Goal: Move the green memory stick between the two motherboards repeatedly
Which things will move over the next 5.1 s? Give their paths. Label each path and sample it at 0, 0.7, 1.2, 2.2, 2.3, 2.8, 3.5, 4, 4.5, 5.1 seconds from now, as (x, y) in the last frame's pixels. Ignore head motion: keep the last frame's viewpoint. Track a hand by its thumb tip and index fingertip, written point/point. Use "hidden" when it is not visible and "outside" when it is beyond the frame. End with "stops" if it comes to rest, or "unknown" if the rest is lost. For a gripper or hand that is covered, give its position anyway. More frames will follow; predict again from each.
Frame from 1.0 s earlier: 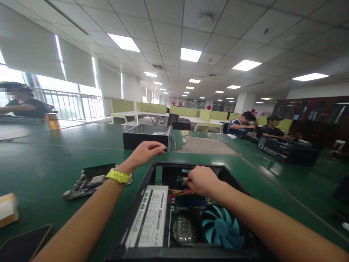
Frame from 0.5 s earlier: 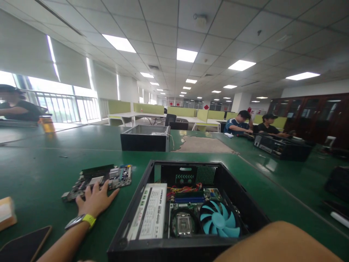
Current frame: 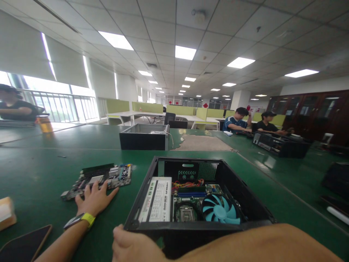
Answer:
open black computer case with teal fan: (195, 205) (227, 177) (235, 167) (237, 160) stops
bare motherboard: (99, 180) (99, 181) (99, 182) (100, 181) (99, 181) (111, 179) (188, 211) (189, 214) (189, 214) (192, 214)
green memory stick: (160, 243) (184, 203) (212, 185) (224, 172) (223, 173) (212, 168) (193, 185) (199, 186) (199, 187) (205, 179)
left hand: (117, 188)/(107, 182) (117, 188)/(108, 182) (117, 188)/(108, 183) (118, 188)/(108, 182) (118, 188)/(108, 182) (122, 184)/(118, 182) (208, 238)/(197, 219) (175, 187)/(177, 176) (172, 188)/(179, 179) (196, 201)/(193, 195)
right hand: outside (189, 199)/(190, 196) (218, 182)/(215, 182) (231, 171)/(227, 173) (230, 171)/(227, 173) (217, 168)/(216, 170) (193, 186)/(193, 183) (198, 189)/(197, 189) (198, 189)/(196, 189) (204, 179)/(202, 179)

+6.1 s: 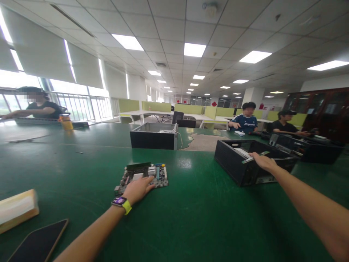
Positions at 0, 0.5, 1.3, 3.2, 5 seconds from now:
open black computer case with teal fan: (253, 162) (252, 161) (240, 185) (216, 209) (216, 209)
bare motherboard: (143, 178) (130, 177) (109, 176) stops
green memory stick: (255, 158) (251, 157) (215, 188) hidden hidden
right hand: (251, 153)/(255, 159) (249, 152)/(249, 155) (222, 174)/(221, 184) (216, 183)/(213, 182) (217, 185)/(212, 184)

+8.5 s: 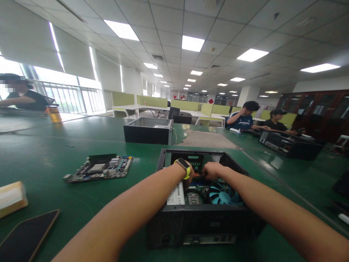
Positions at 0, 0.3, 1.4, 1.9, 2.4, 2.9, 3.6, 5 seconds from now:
open black computer case with teal fan: (204, 199) (204, 199) (205, 202) (203, 196) (213, 187) (230, 174) (240, 162) (242, 156)
green memory stick: hidden hidden (163, 193) (178, 219) (146, 238) (185, 196) (214, 176) (227, 167)
left hand: (187, 192)/(184, 186) (187, 193)/(184, 189) (156, 140)/(155, 139) (128, 172)/(120, 164) unknown
right hand: (208, 180)/(205, 178) (208, 179)/(205, 177) (164, 190)/(162, 182) outside/(140, 254) (153, 229)/(158, 220) (189, 190)/(190, 188) (218, 175)/(214, 171) (231, 168)/(229, 166)

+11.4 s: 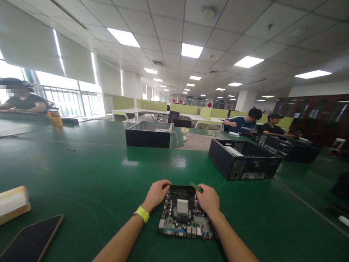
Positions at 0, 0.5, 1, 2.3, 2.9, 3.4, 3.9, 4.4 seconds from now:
open black computer case with teal fan: (244, 159) (244, 159) (244, 159) (244, 159) (244, 159) (243, 158) (243, 158) (235, 169)
bare motherboard: (185, 213) (186, 212) (186, 212) (186, 211) (168, 189) (115, 174) (107, 172) (102, 174)
green memory stick: (196, 188) (197, 188) (197, 187) (200, 185) (222, 170) (236, 152) hidden hidden
left hand: (169, 186)/(172, 186) (169, 185)/(172, 186) (169, 185)/(171, 187) (211, 242)/(210, 222) (180, 203)/(183, 196) (129, 178)/(131, 172) (118, 177)/(117, 168) (145, 164)/(145, 158)
right hand: (198, 189)/(197, 189) (197, 188)/(197, 189) (197, 188)/(197, 188) (200, 186)/(200, 184) (221, 170)/(218, 169) (238, 153)/(238, 153) (238, 153)/(238, 155) (225, 163)/(227, 168)

